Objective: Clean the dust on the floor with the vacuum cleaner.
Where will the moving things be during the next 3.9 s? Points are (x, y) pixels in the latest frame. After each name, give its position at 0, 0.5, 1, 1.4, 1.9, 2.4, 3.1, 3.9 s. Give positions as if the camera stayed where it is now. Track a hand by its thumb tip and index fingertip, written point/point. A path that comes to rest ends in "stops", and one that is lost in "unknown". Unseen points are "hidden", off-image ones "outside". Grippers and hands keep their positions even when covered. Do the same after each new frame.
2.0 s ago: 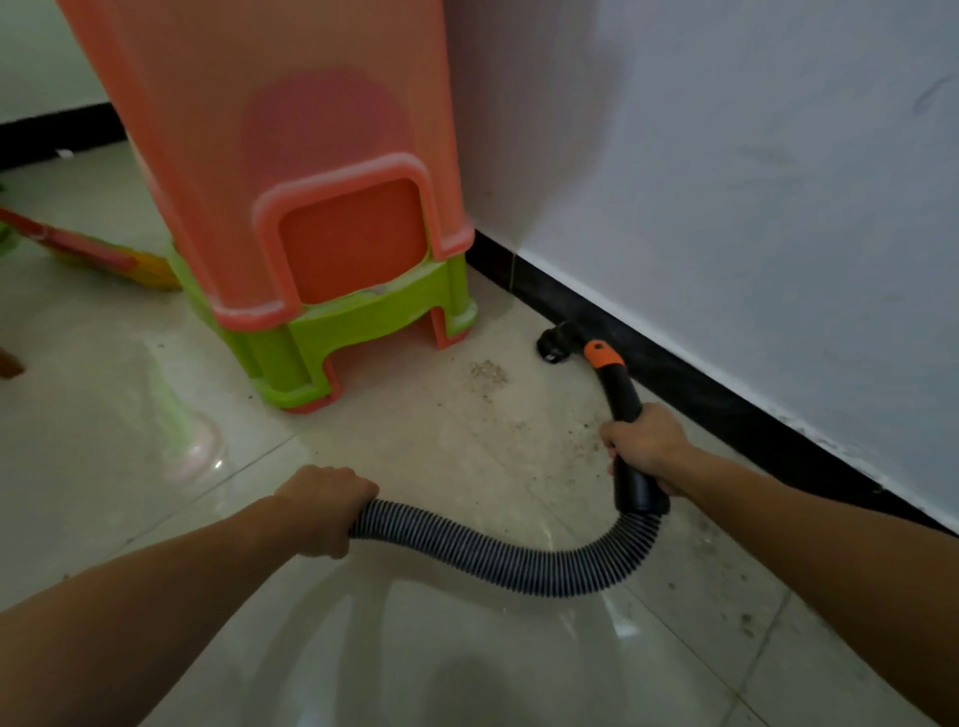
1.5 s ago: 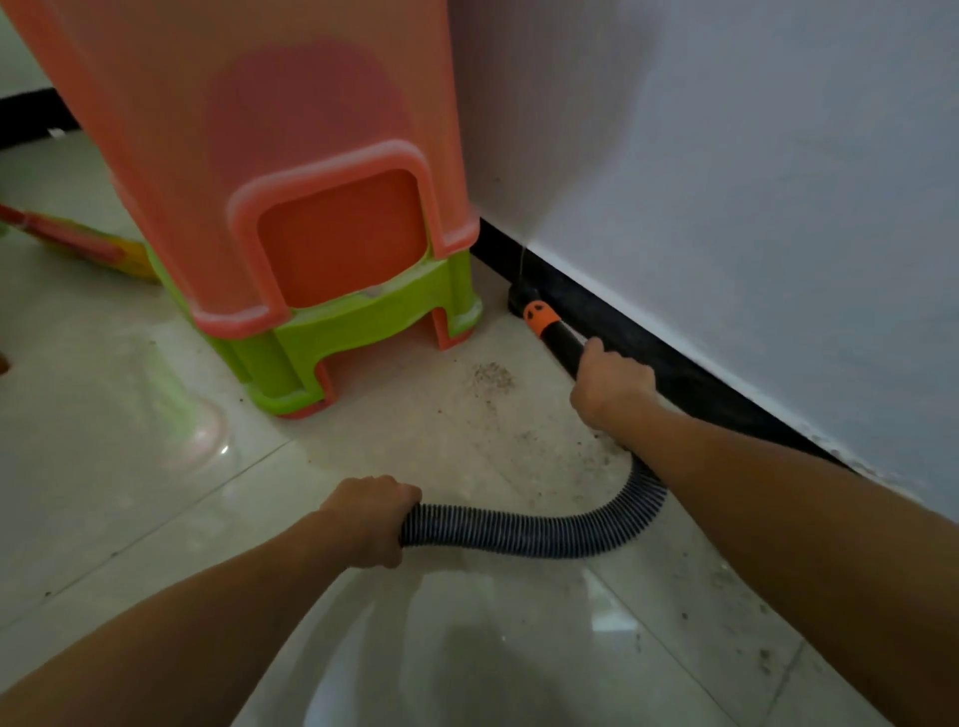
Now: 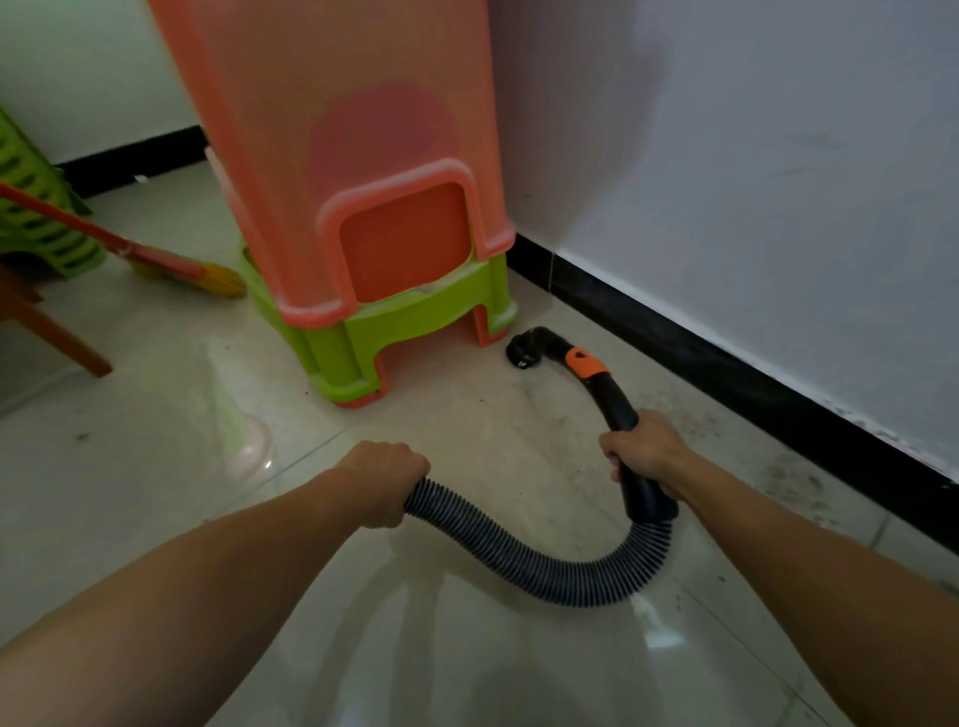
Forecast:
black ribbed vacuum hose with black and orange nozzle handle: (652, 520) (639, 500) (645, 525) (616, 532) (617, 526) (704, 550) (887, 658) (765, 615)
left hand: (397, 492)/(410, 477) (379, 503)/(393, 485) (372, 562)/(393, 527) (339, 580)/(359, 537) (338, 588)/(357, 537) (396, 557)/(411, 516) (470, 602)/(483, 566) (409, 601)/(425, 556)
right hand: (604, 451)/(612, 436) (597, 443)/(605, 431) (568, 467)/(570, 449) (541, 484)/(537, 463) (536, 470)/(541, 449) (638, 487)/(639, 471) (782, 568)/(781, 549) (681, 532)/(680, 511)

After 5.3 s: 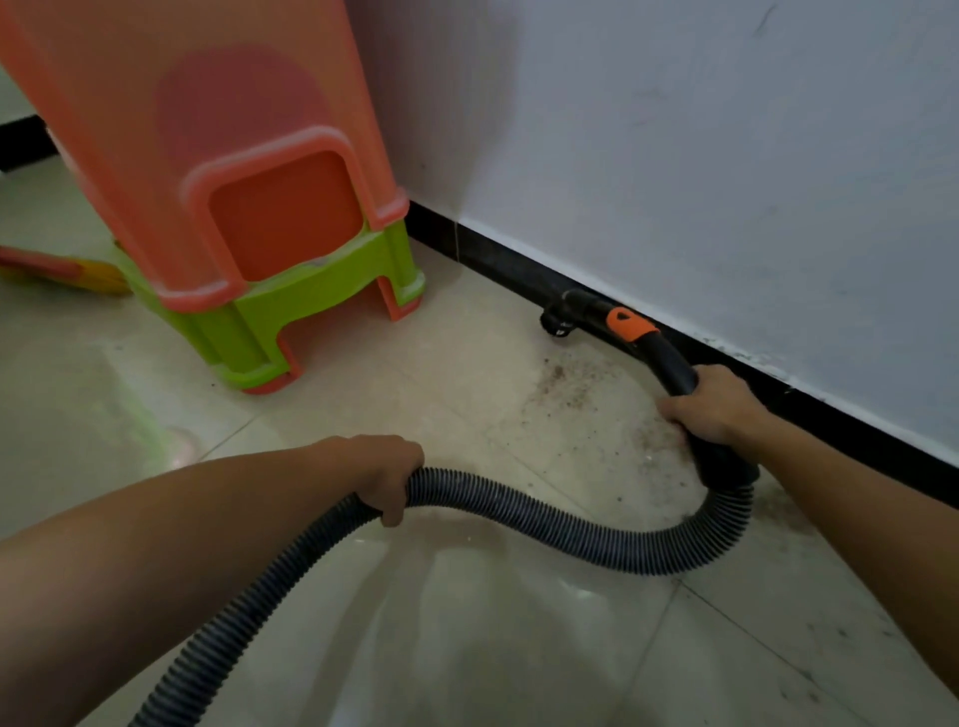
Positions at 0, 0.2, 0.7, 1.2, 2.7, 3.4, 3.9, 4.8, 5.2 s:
black ribbed vacuum hose with black and orange nozzle handle: (730, 483) (697, 460) (835, 539) (712, 593) (724, 618) outside (742, 667) (848, 665) (931, 571)
left hand: (392, 521)/(407, 486) (397, 528)/(411, 489) (454, 590)/(472, 557) (358, 564)/(370, 537) (359, 626)/(383, 584) (405, 674)/(419, 630) (345, 683)/(363, 633) (425, 693)/(433, 629) (515, 668)/(520, 619)
right hand: (662, 409)/(676, 399) (628, 397)/(644, 379) (746, 458)/(766, 451) (671, 507)/(678, 503) (642, 527)/(651, 508) (734, 657)/(743, 643) (647, 572)/(652, 553) (729, 557)/(736, 530) (788, 468)/(817, 451)

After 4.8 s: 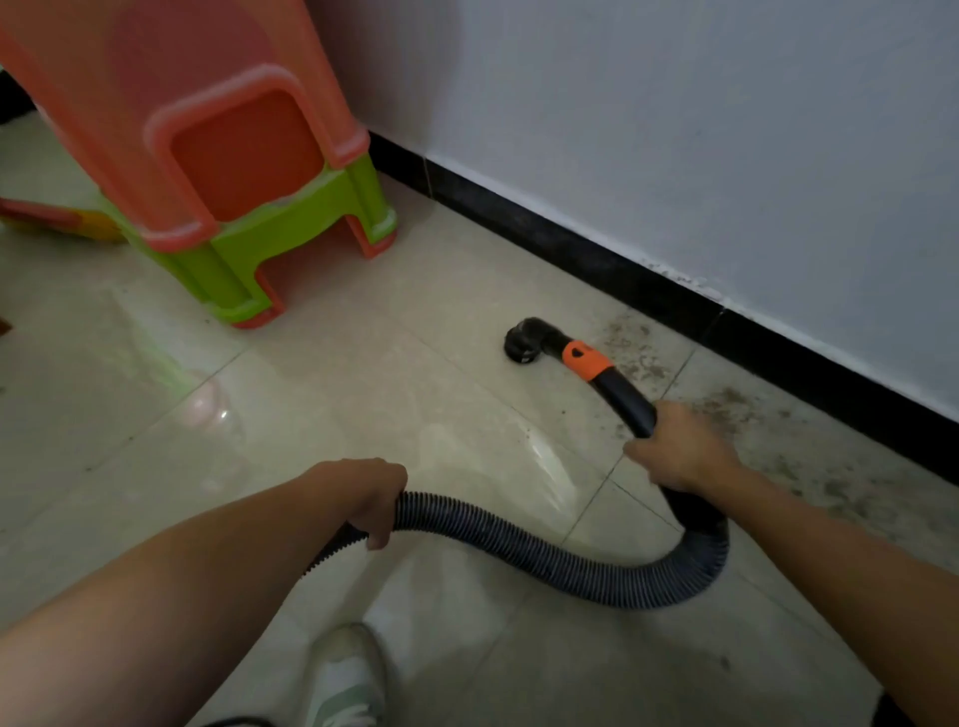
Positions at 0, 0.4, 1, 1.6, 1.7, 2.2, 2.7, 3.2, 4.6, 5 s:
black ribbed vacuum hose with black and orange nozzle handle: (706, 525) (784, 451) (883, 538) (773, 662) (754, 630) (703, 542) (683, 585) (716, 638) (653, 679) (729, 652)
left hand: (372, 548)/(384, 507) (439, 528)/(447, 495) (444, 522)/(457, 497) (383, 522)/(401, 493) (382, 512)/(399, 479) (358, 518)/(377, 484) (349, 514)/(372, 477) (365, 532)/(391, 497) (314, 549)/(336, 509) (380, 554)/(399, 508)
right hand: (630, 449)/(642, 429) (694, 376)/(722, 361) (812, 463)/(825, 457) (724, 554)/(731, 541) (721, 534)/(726, 523) (674, 471)/(684, 457) (644, 500)/(658, 484) (660, 539)/(672, 521) (590, 568)/(601, 540) (657, 525)/(681, 503)

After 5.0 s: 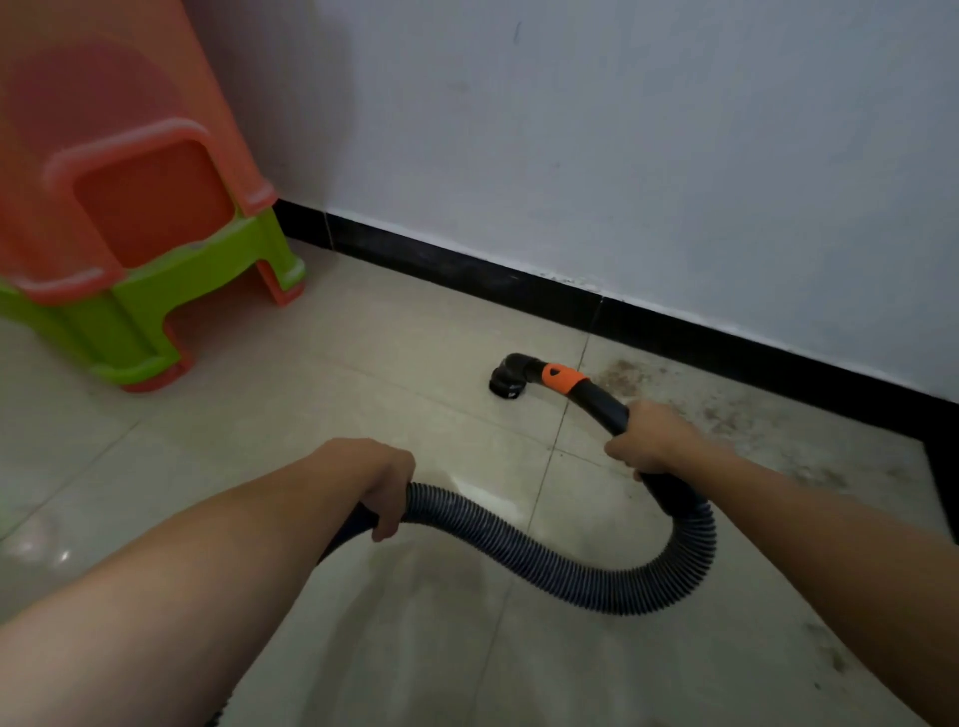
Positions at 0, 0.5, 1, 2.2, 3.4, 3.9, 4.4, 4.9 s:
black ribbed vacuum hose with black and orange nozzle handle: (691, 510) (737, 450) (791, 515) (750, 537) (836, 609) (867, 638) outside (933, 646)
left hand: (380, 543)/(385, 500) (459, 524)/(463, 486) (463, 512)/(477, 479) (431, 508)/(442, 473) (466, 538)/(479, 505) (447, 576)/(444, 550) (521, 606)/(513, 585) (499, 540)/(503, 510)
right hand: (610, 448)/(621, 428) (668, 389)/(681, 372) (754, 463)/(768, 458) (691, 474)/(700, 461) (740, 531)/(740, 513) (746, 554)/(743, 537) (917, 636)/(913, 619) (858, 557)/(865, 554)

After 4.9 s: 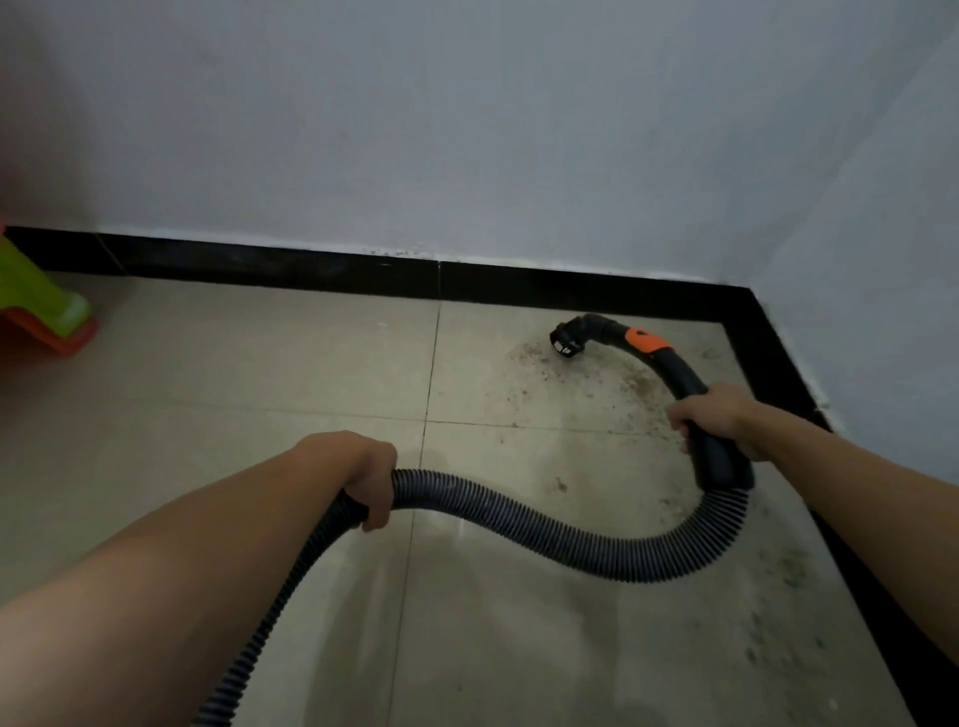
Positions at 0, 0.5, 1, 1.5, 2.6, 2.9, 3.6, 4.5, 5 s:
black ribbed vacuum hose with black and orange nozzle handle: (727, 486) (677, 430) (682, 484) (722, 510) (655, 476) (718, 506) (755, 556) (684, 471) (614, 395)
left hand: (367, 532)/(370, 500) (387, 515)/(391, 474) (390, 504)/(404, 467) (453, 473)/(468, 444) (395, 503)/(403, 460) (412, 552)/(416, 517) (419, 601)/(425, 578) (335, 598)/(325, 565) (341, 608)/(327, 581)
right hand: (676, 434)/(682, 429) (637, 385)/(652, 382) (633, 424)/(652, 414) (674, 450)/(682, 426) (612, 422)/(621, 413) (659, 458)/(665, 448) (663, 491)/(674, 478) (618, 434)/(624, 430) (553, 366)/(559, 361)

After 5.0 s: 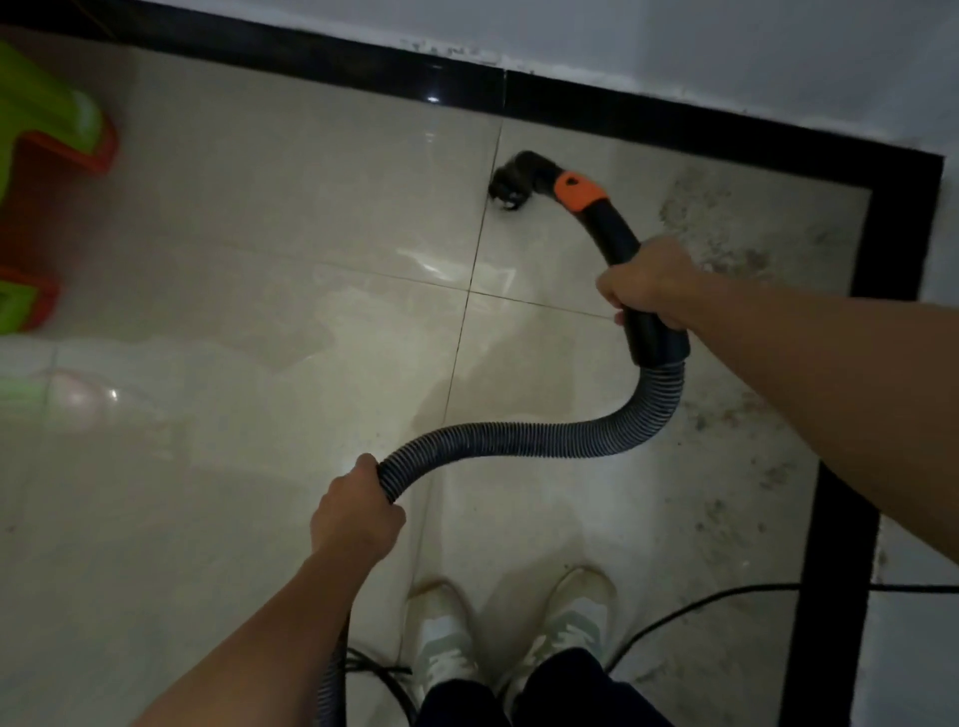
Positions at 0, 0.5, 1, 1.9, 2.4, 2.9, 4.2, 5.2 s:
black ribbed vacuum hose with black and orange nozzle handle: (661, 361) (779, 382) (897, 429) outside (793, 398) (696, 532) (497, 554) (550, 438)
left hand: (388, 501)/(377, 482) (454, 491)/(448, 470) (424, 578)/(409, 538) (662, 58)/(622, 130) (618, 32)/(584, 50) (709, 205)/(699, 194) (531, 235)/(548, 213) (516, 228)/(542, 209)
right hand: (608, 297)/(620, 279) (720, 303)/(744, 297) (821, 305)/(839, 315) (739, 391)/(774, 368) (666, 376)/(784, 362) (619, 581)/(637, 522) (522, 463)/(531, 473) (563, 349)/(582, 354)

